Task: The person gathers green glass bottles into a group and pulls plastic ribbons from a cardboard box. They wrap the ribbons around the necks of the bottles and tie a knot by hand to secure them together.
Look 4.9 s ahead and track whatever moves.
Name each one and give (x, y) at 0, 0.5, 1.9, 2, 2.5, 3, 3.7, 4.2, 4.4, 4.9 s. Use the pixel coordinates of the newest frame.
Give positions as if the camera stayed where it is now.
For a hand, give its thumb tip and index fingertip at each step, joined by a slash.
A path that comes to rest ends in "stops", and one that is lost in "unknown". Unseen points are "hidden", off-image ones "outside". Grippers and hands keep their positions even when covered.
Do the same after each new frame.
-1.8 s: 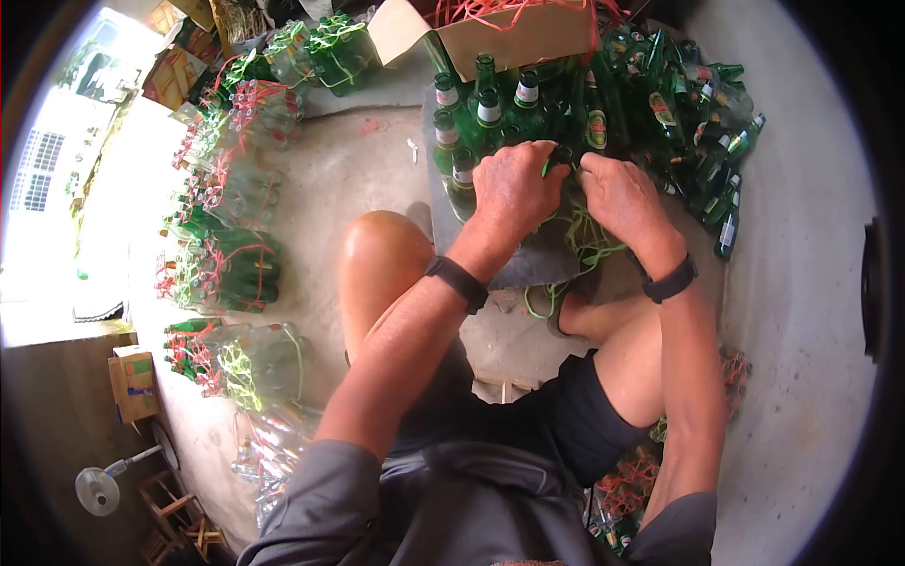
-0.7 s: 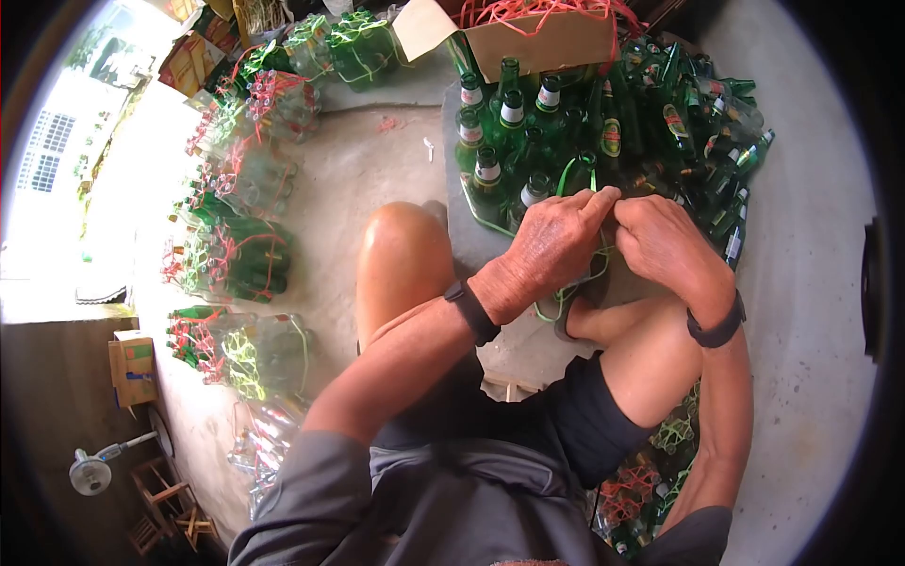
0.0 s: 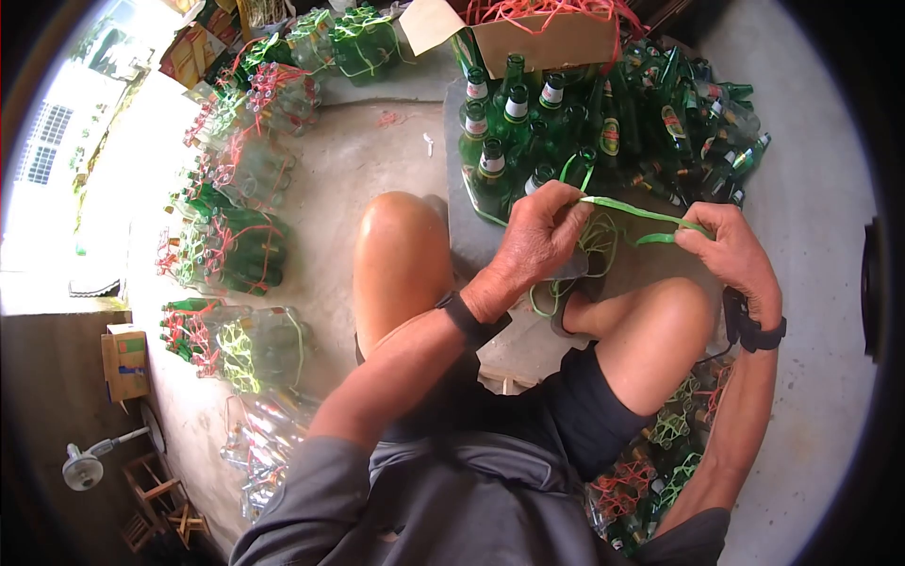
light green plastic ribbon: (632, 211) (658, 194) (474, 96) (469, 97) (465, 108) (468, 110) (471, 121) (489, 165) (499, 170) (511, 180)
left hand: (584, 205)/(581, 204) (567, 196)/(575, 202) (489, 175)/(518, 185) (488, 174)/(516, 185) (488, 170)/(515, 181) (492, 169)/(515, 181) (509, 168)/(524, 178) (549, 210)/(554, 206) (577, 219)/(559, 179) (582, 172)/(567, 148)
right hand: (684, 236)/(691, 241) (745, 212)/(746, 224) (530, 38)/(542, 50) (519, 40)/(531, 50) (505, 48)/(528, 56) (515, 50)/(532, 58) (547, 65)/(555, 79) (588, 100)/(590, 115) (590, 106)/(592, 119) (595, 125)/(601, 133)

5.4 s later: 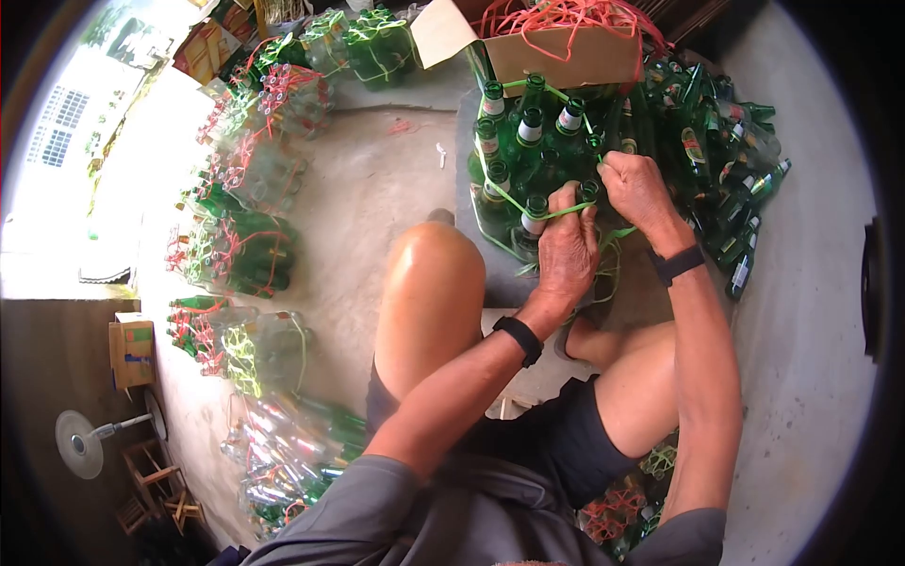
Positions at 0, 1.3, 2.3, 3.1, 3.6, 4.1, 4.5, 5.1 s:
left hand: (586, 207)/(574, 180) (581, 214)/(572, 187) (582, 216)/(571, 190) (587, 231)/(582, 211) (582, 219)/(576, 212) (585, 221)/(576, 195) stops
right hand: (604, 166)/(613, 175) (618, 220)/(618, 217) (593, 238)/(597, 246) (580, 229)/(580, 225) (566, 193)/(585, 191) (569, 190)/(586, 180) (582, 179)/(597, 178) (615, 210)/(623, 212)

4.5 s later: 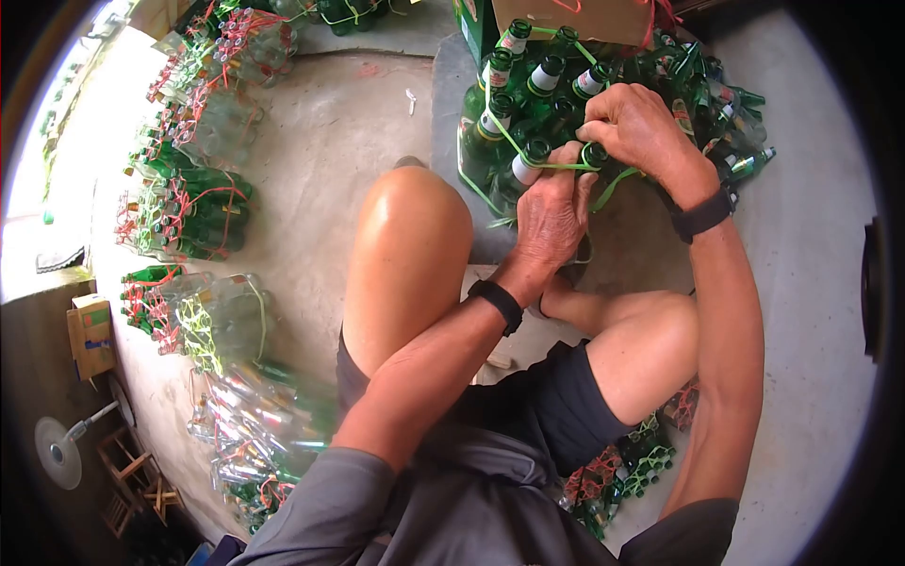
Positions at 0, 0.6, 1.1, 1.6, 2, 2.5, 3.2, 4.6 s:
light green plastic ribbon: (529, 161) (530, 162) (539, 164) (540, 162) (552, 163) (543, 168) (532, 163) (557, 164)
left hand: (588, 176)/(582, 145) (587, 175)/(581, 145) (586, 207)/(575, 184) (580, 200)/(586, 209) (571, 187)/(567, 192) (558, 177)/(546, 188) (547, 174)/(537, 182) (566, 173)/(574, 193)
right hand: (590, 133)/(605, 134) (624, 171)/(630, 173) (618, 217)/(628, 221) (573, 354)/(576, 348) (491, 532)/(491, 517) (599, 165)/(589, 164) (569, 152)/(564, 155) (602, 136)/(597, 93)

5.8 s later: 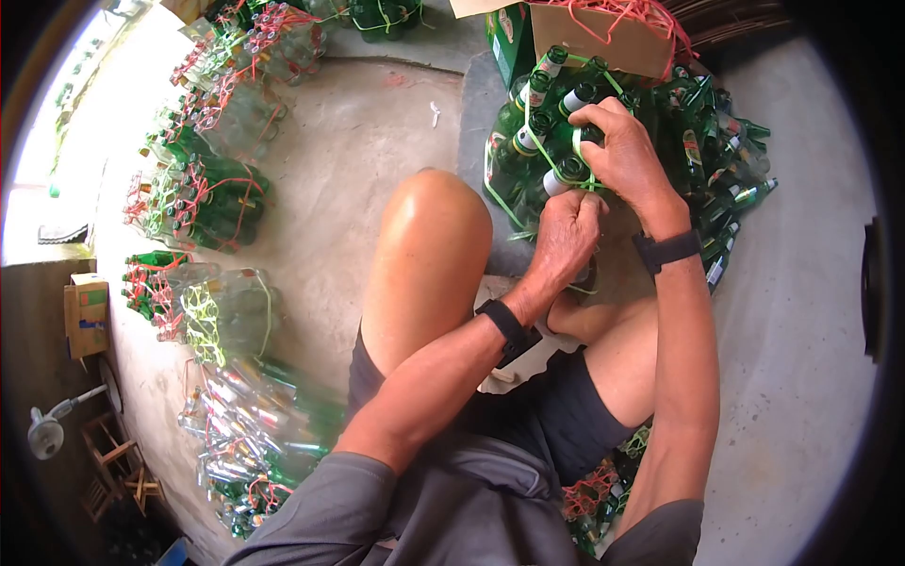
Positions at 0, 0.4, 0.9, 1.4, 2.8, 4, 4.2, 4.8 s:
light green plastic ribbon: (573, 181) (570, 183) (571, 183) (571, 179) (590, 169) (582, 175) (584, 165) (570, 165)
left hand: (592, 197)/(602, 214) (571, 201)/(580, 214) (565, 198)/(570, 211) (558, 204)/(560, 211) (574, 165)/(563, 169) (549, 146)/(540, 147) (550, 157)/(547, 150) (539, 167)/(535, 163)
right hand: (588, 143)/(578, 119) (593, 149)/(580, 121) (593, 187)/(586, 119) (590, 179)/(586, 122) (592, 171)/(588, 121) (592, 167)/(588, 120) (590, 173)/(584, 122) (603, 143)/(583, 121)

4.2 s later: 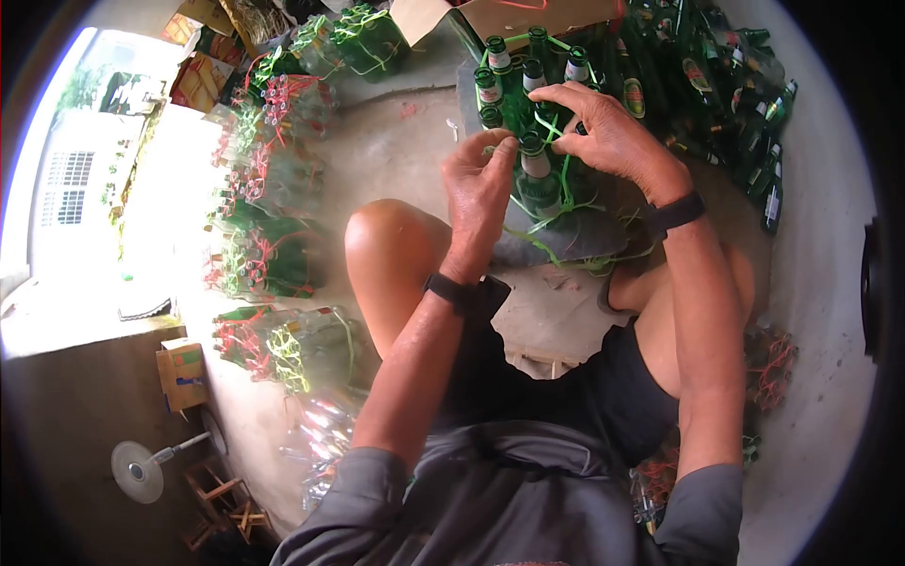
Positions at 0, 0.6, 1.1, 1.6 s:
light green plastic ribbon: (552, 136) (532, 142) (528, 147) (523, 146)
left hand: (513, 141)/(513, 136) (507, 154)/(510, 151) (512, 150)/(514, 158) (515, 142)/(515, 167)
right hand: (563, 141)/(534, 96) (548, 108)/(518, 97) (557, 137)/(517, 143) (562, 141)/(519, 147)

